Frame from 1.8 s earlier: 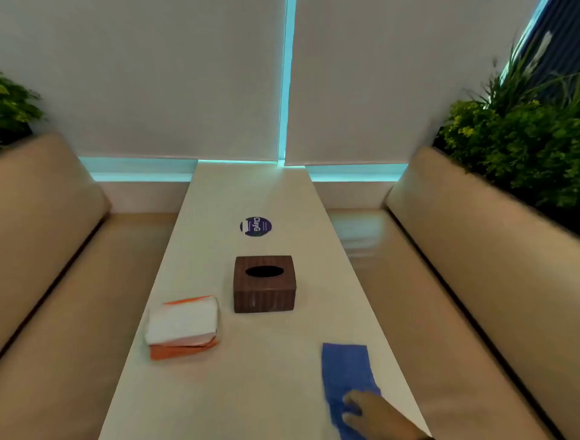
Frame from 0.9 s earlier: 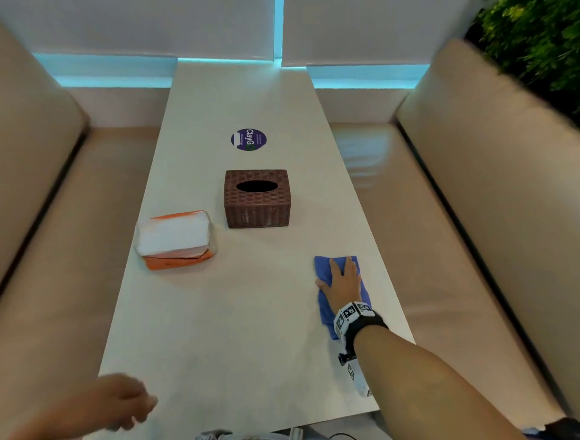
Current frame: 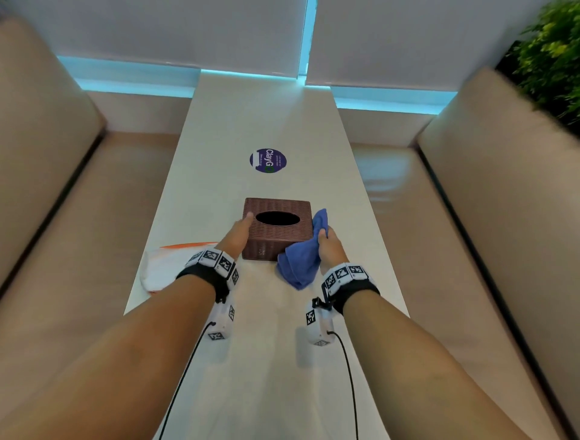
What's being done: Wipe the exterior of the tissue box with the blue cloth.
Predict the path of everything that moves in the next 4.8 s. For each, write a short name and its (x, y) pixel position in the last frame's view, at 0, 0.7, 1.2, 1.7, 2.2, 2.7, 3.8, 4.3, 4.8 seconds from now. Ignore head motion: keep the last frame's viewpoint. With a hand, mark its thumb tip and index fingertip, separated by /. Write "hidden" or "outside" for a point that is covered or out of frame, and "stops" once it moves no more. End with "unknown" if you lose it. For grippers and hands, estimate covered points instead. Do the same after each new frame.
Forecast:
blue cloth: (303, 254) (336, 268) (301, 250) (288, 266) (326, 271) (291, 253) (318, 270) (330, 288) (355, 295)
brown woven tissue box: (276, 229) (295, 246) (280, 261) (289, 259) (284, 258) (288, 263) (278, 263) (283, 280) (293, 265)
flat brown tissue box lid: hidden hidden hidden hidden hidden hidden hidden (284, 317) (297, 304)
left hand: (252, 214)/(257, 223) (283, 261)/(256, 214) (277, 255)/(269, 244) (270, 249)/(269, 253) (272, 253)/(267, 254) (285, 258)/(259, 251) (276, 258)/(249, 254) (276, 275)/(275, 282) (257, 264)/(278, 270)
right hand: (319, 229)/(317, 227) (352, 237)/(343, 234) (286, 252)/(296, 227) (306, 302)/(288, 259) (340, 285)/(325, 257) (297, 242)/(316, 228) (319, 253)/(332, 235) (326, 255)/(329, 241) (350, 251)/(332, 260)

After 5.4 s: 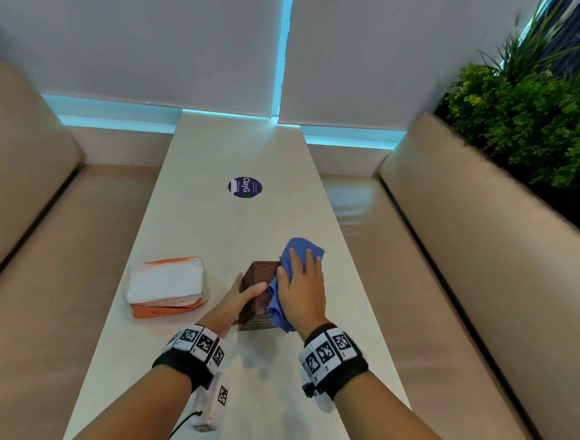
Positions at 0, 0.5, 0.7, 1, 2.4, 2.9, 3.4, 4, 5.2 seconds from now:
blue cloth: (292, 277) (290, 275) (299, 281) (313, 290) (301, 284) (306, 285) (311, 285) (284, 278) (293, 289)
brown woven tissue box: (265, 293) (264, 286) (264, 283) (266, 278) (262, 290) (265, 284) (264, 286) (258, 291) (262, 288)
flat brown tissue box lid: (258, 324) (270, 317) (269, 313) (267, 307) (263, 322) (268, 317) hidden hidden (260, 319)
left hand: (266, 284)/(261, 275) (248, 274)/(263, 283) unknown
right hand: (281, 267)/(293, 246) (298, 248)/(287, 242) unknown

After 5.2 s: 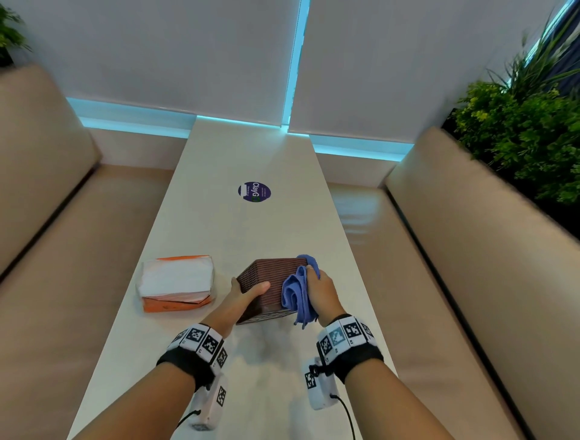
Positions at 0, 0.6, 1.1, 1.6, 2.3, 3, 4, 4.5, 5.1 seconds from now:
blue cloth: (299, 290) (319, 292) (337, 293) (311, 303) (292, 294) (278, 287) (274, 288) (302, 299) (288, 293)
brown woven tissue box: (270, 288) (284, 290) (284, 301) (277, 305) (273, 301) (276, 303) (275, 301) (272, 298) (268, 297)
left hand: (270, 281)/(243, 274) (262, 277)/(251, 271) (265, 318)/(266, 270) (276, 330)/(245, 259) (274, 322)/(268, 258) (272, 318)/(272, 264) (278, 306)/(267, 261) (265, 322)/(259, 257) (265, 319)/(259, 260)

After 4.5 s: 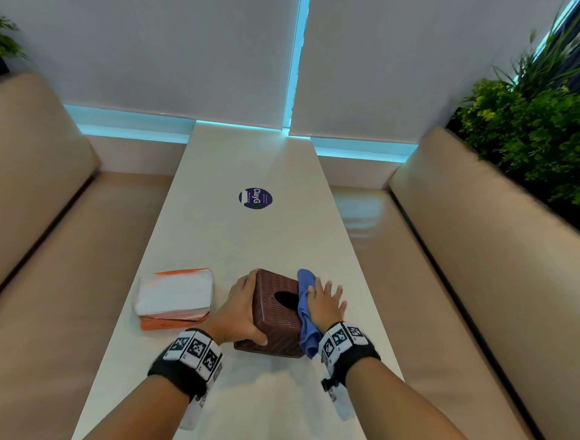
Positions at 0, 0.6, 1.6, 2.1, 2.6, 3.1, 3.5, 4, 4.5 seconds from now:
blue cloth: (307, 313) (292, 308) (311, 305) (313, 308) (325, 302) (336, 297) (326, 305) (304, 302) (286, 295)
brown woven tissue box: (275, 314) (271, 313) (276, 304) (272, 301) (290, 295) (289, 307) (285, 316) (273, 312) (269, 308)
flat brown tissue box lid: hidden hidden hidden (270, 327) (288, 321) (290, 318) (286, 313) (273, 300) (271, 295)
left hand: (269, 342)/(261, 271) (268, 339)/(260, 273) (267, 325)/(260, 274) (265, 279)/(263, 294) (293, 310)/(278, 242) (265, 349)/(280, 266) (271, 346)/(265, 267) (263, 335)/(252, 268) (259, 328)/(260, 270)
right hand: (311, 289)/(317, 278) (289, 297)/(288, 273) (304, 279)/(302, 274) (317, 282)/(301, 288) unknown

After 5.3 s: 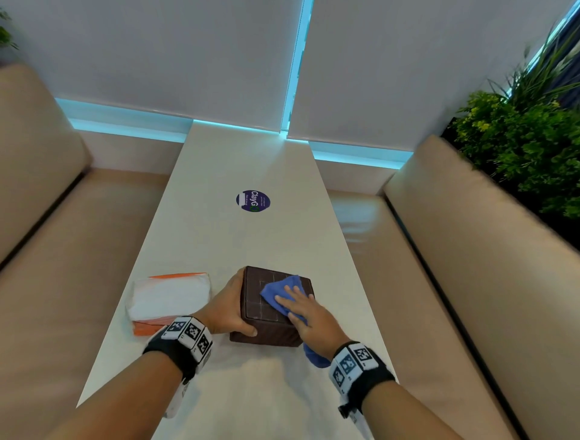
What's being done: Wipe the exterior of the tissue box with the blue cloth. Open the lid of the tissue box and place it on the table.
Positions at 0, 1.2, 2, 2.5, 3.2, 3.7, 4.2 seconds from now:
blue cloth: (286, 299) (251, 304) (253, 293) (248, 292) (302, 289) (325, 301) (325, 311)
brown woven tissue box: (270, 312) (278, 311) (274, 308) (275, 304) (272, 297) (274, 291) (270, 287)
flat brown tissue box lid: (274, 297) (281, 299) (274, 295) (276, 295) (274, 287) (274, 281) (271, 278)
left hand: (259, 331)/(261, 271) (258, 318)/(243, 275) (263, 329)/(250, 274) (259, 325)/(242, 273) (255, 323)/(249, 269) (253, 317)/(249, 264) (258, 314)/(242, 257)
right hand: (290, 312)/(277, 294) (231, 298)/(235, 280) (251, 282)/(248, 259) (220, 294)/(234, 270) (306, 266)/(302, 265) (318, 295)/(327, 279) (251, 315)/(242, 254)

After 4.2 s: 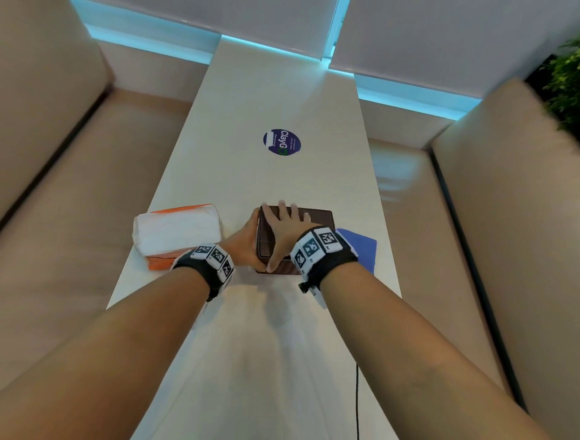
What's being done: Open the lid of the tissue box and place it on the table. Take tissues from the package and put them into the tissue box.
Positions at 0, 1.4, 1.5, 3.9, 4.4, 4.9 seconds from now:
flat brown tissue box lid: (294, 233) (318, 252) hidden (264, 329) stops
stack of white tissues: (177, 231) (177, 231) (177, 231) hidden (173, 228) (166, 223)
left hand: (276, 270)/(264, 206) (222, 348)/(234, 324) unknown
right hand: (269, 270)/(264, 203) (361, 238)/(352, 223) unknown

